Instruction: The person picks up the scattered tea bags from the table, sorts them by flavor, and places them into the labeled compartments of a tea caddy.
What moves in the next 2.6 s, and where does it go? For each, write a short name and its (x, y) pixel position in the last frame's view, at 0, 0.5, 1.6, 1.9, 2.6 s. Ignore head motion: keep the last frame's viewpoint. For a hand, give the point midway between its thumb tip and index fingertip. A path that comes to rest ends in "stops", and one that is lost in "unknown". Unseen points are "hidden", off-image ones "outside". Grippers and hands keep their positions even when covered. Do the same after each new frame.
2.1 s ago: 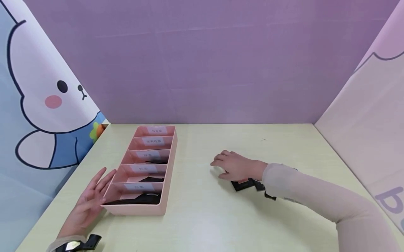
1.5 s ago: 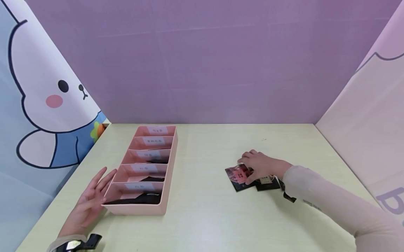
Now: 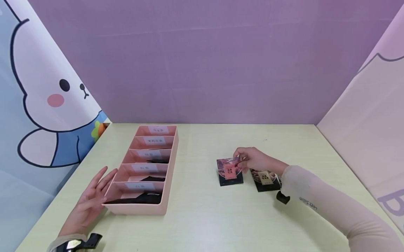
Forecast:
black tea bag with red label: (230, 172) (224, 165) (194, 154) (183, 154) (154, 153)
right hand: (235, 163) (230, 156) (201, 146) (189, 145) (161, 147)

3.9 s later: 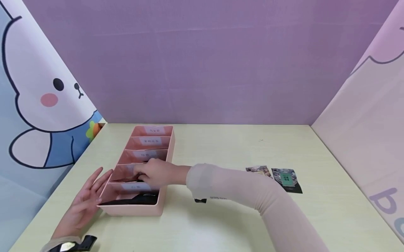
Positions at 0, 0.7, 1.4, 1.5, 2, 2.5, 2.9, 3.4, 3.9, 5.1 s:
right hand: (136, 178) (137, 186) (146, 183) (151, 182) (181, 172) (209, 164) (229, 164) (249, 168) (256, 174) (258, 166)

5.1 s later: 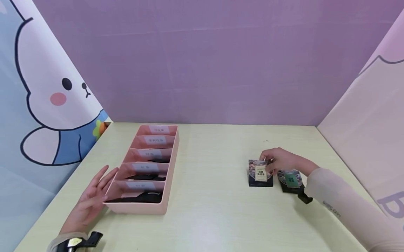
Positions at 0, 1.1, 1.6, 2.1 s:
black tea bag with cream label: (260, 173) (242, 152) (221, 135) (203, 126)
right hand: (262, 167) (245, 145) (226, 129) (209, 119)

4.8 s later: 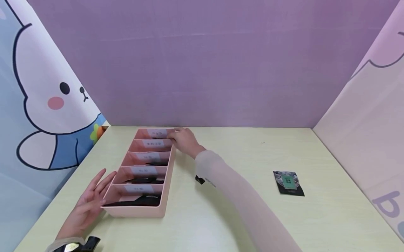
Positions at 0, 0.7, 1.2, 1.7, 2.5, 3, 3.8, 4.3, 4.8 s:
black tea bag with green label: (288, 183) (288, 183) (288, 183) (288, 183) (288, 183) (288, 183) (288, 182) (284, 177) (276, 171)
right hand: (167, 138) (170, 139) (185, 148) (209, 161) (253, 165) (274, 172) (287, 181) (282, 173) (277, 166)

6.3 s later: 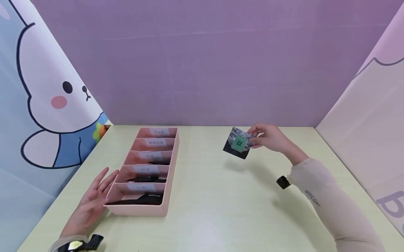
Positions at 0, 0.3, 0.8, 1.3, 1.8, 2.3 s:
black tea bag with green label: (239, 143) (230, 139) (215, 135) (195, 135) (175, 137) (156, 142)
right hand: (249, 138) (239, 134) (223, 130) (203, 130) (181, 130) (161, 136)

